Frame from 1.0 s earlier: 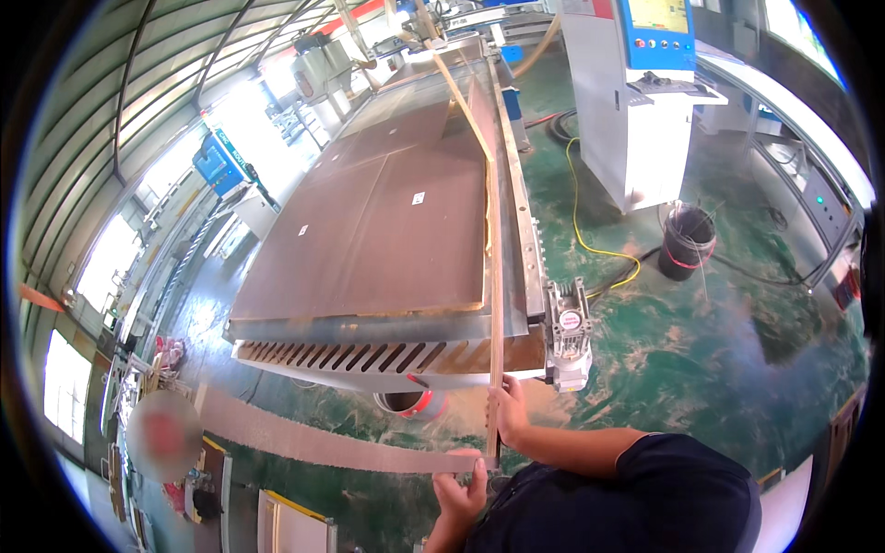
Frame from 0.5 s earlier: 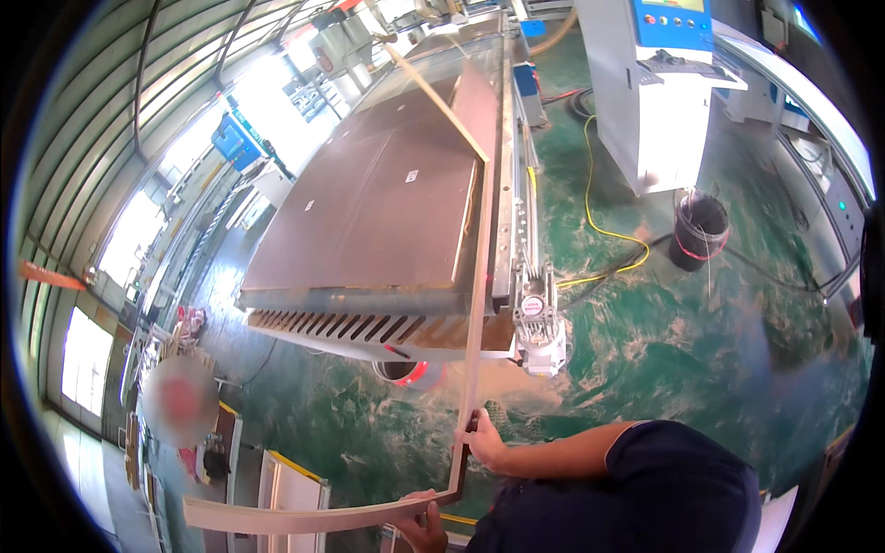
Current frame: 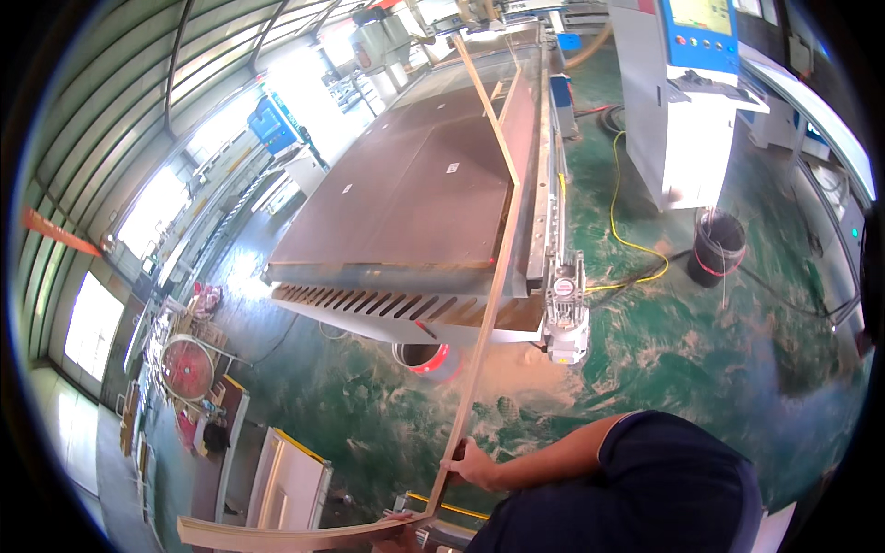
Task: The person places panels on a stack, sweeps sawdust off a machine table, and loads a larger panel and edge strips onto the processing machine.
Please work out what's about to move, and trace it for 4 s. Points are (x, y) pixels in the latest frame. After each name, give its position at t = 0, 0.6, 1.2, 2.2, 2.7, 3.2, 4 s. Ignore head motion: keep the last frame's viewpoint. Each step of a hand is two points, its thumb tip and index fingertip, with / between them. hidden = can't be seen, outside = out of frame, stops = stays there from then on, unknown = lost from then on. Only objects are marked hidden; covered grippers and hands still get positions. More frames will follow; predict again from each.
long brown wooden offcut with thin side strips: (501, 270) (506, 246) (482, 220) (310, 336) (227, 358) (186, 328) (195, 283)
left hand: (414, 524)/(408, 516) (399, 538)/(384, 535) outside/(397, 547) outside outside (268, 533)/(281, 521) (199, 420)/(206, 426)
right hand: (441, 461)/(452, 450) (497, 129)/(516, 111) (490, 94)/(495, 106) (302, 117)/(323, 113) (177, 238)/(189, 233) (148, 258)/(156, 255) (183, 234)/(190, 234)

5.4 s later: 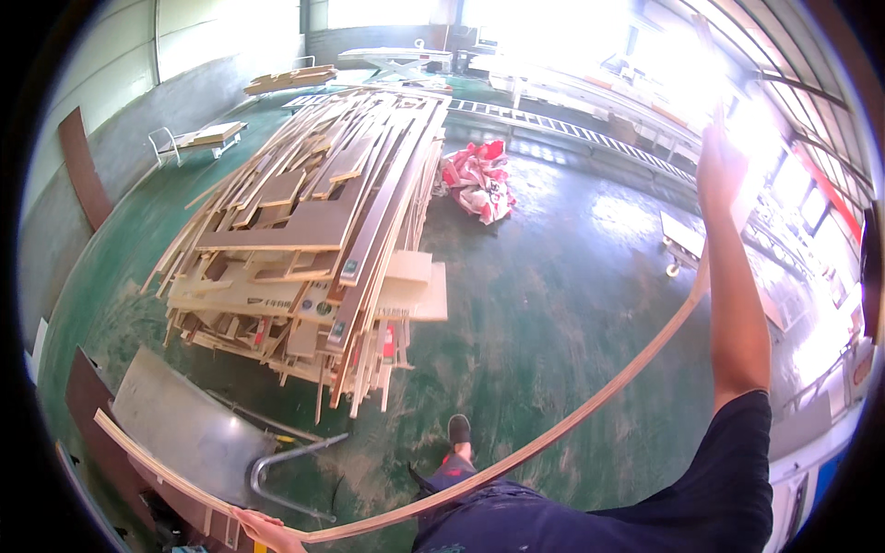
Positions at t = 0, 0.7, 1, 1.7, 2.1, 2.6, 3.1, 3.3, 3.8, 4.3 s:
long brown wooden offcut with thin side strips: (611, 388) (552, 160) (526, 138) (451, 144) (449, 145) (455, 192) (460, 150) (472, 148) (475, 140) (474, 140)
left hand: (231, 511)/(258, 523) (323, 374)/(343, 389) (352, 344)/(365, 364) (352, 306)/(336, 312) (338, 213)/(331, 232) (326, 205)/(317, 226) (306, 206)/(299, 230) (310, 193)/(305, 220) (336, 200)/(346, 226) (335, 229)/(346, 255)
right hand: (706, 125)/(706, 149) (548, 70)/(552, 79) (504, 69)/(505, 75) (416, 98)/(417, 104) (394, 117)/(397, 122) (465, 137)/(461, 145) (472, 148)/(470, 148) (493, 152)/(491, 152) (494, 137)/(492, 137) (488, 130)/(489, 131)

